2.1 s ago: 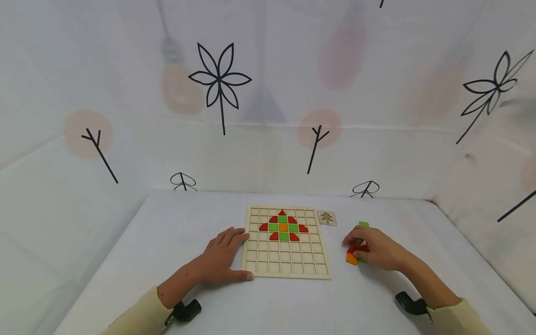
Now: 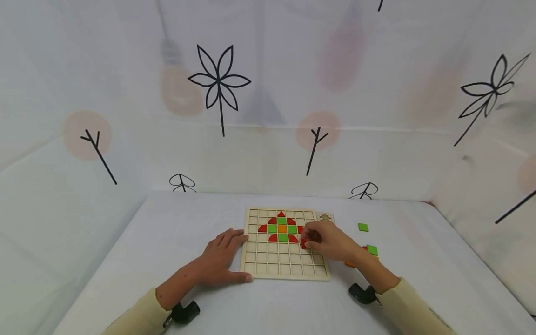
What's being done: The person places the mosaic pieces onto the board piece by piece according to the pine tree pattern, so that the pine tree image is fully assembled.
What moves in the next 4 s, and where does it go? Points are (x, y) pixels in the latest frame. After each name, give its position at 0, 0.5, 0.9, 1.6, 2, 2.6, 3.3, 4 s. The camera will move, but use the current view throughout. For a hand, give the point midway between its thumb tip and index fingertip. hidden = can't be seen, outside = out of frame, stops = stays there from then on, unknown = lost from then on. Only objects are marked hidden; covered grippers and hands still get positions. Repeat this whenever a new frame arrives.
right hand: (312, 244) (310, 243) (310, 245) (313, 246) (332, 244) (367, 244) (373, 252) (374, 259)

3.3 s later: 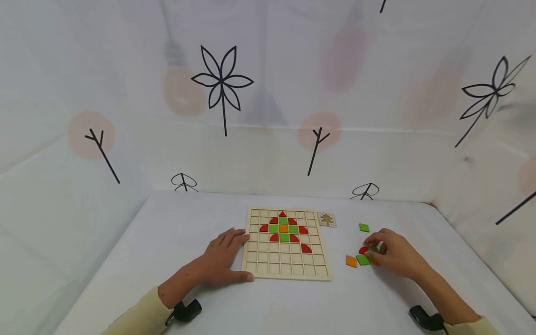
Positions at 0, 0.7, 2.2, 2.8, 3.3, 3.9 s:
red quarter-circle mosaic piece: (363, 250) (365, 255) (356, 251) (326, 252) (304, 251) (281, 247)
right hand: (373, 253) (375, 259) (363, 255) (335, 256) (310, 254) (289, 247)

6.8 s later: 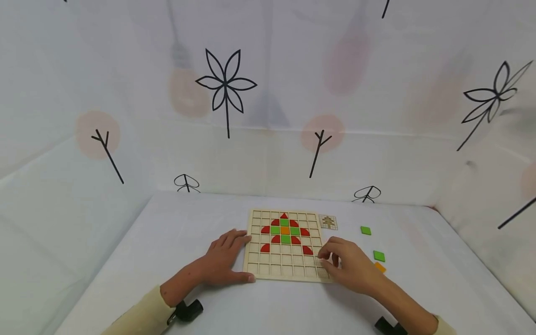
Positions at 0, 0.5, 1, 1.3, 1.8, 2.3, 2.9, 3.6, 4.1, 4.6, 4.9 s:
green square mosaic piece: (359, 266) (359, 266) (358, 267) (359, 267) (360, 268) (360, 271) (359, 273) (347, 275) (306, 265) (288, 251) (282, 248)
right hand: (328, 263) (348, 266) (353, 272) (355, 275) (356, 276) (367, 274) (368, 277) (353, 280) (311, 269) (294, 255) (289, 248)

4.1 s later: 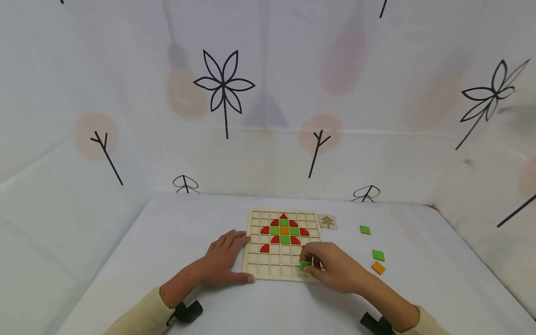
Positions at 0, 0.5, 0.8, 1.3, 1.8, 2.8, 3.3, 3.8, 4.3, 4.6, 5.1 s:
green square mosaic piece: (305, 265) (287, 252) (281, 248) (275, 246) stops
right hand: (311, 269) (293, 255) (289, 248) (282, 245) (283, 245) (291, 249) (311, 252) (335, 256) (348, 271) (350, 274) (349, 276)

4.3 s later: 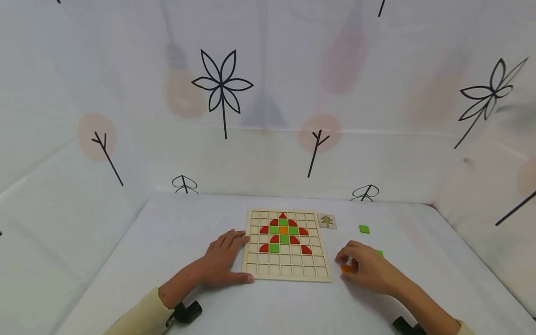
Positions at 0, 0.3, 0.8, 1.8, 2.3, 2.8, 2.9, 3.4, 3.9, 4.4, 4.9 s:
orange square mosaic piece: (347, 269) (344, 271) (346, 270) (329, 262) (315, 256) (303, 250) (300, 249) (289, 248) (285, 246) stops
right hand: (347, 271) (349, 273) (348, 275) (335, 263) (322, 256) (310, 249) (308, 248) (296, 247) (291, 244) (292, 247) (298, 247)

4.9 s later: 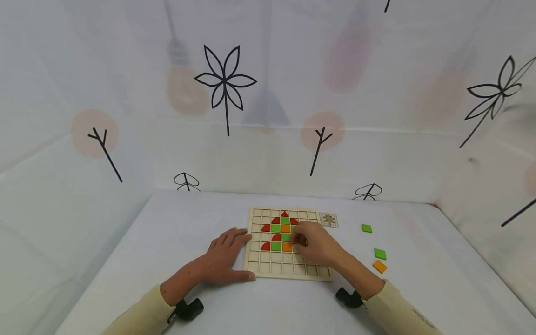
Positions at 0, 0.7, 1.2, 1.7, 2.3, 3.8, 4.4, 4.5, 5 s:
green square mosaic piece: (380, 253) (380, 253) (380, 253) (380, 253) (380, 252) (355, 262) (353, 262) (353, 263) (346, 257)
right hand: (300, 246) (333, 252) (358, 252) (379, 251) (384, 255) (362, 251) (361, 265) (361, 265) (350, 261)

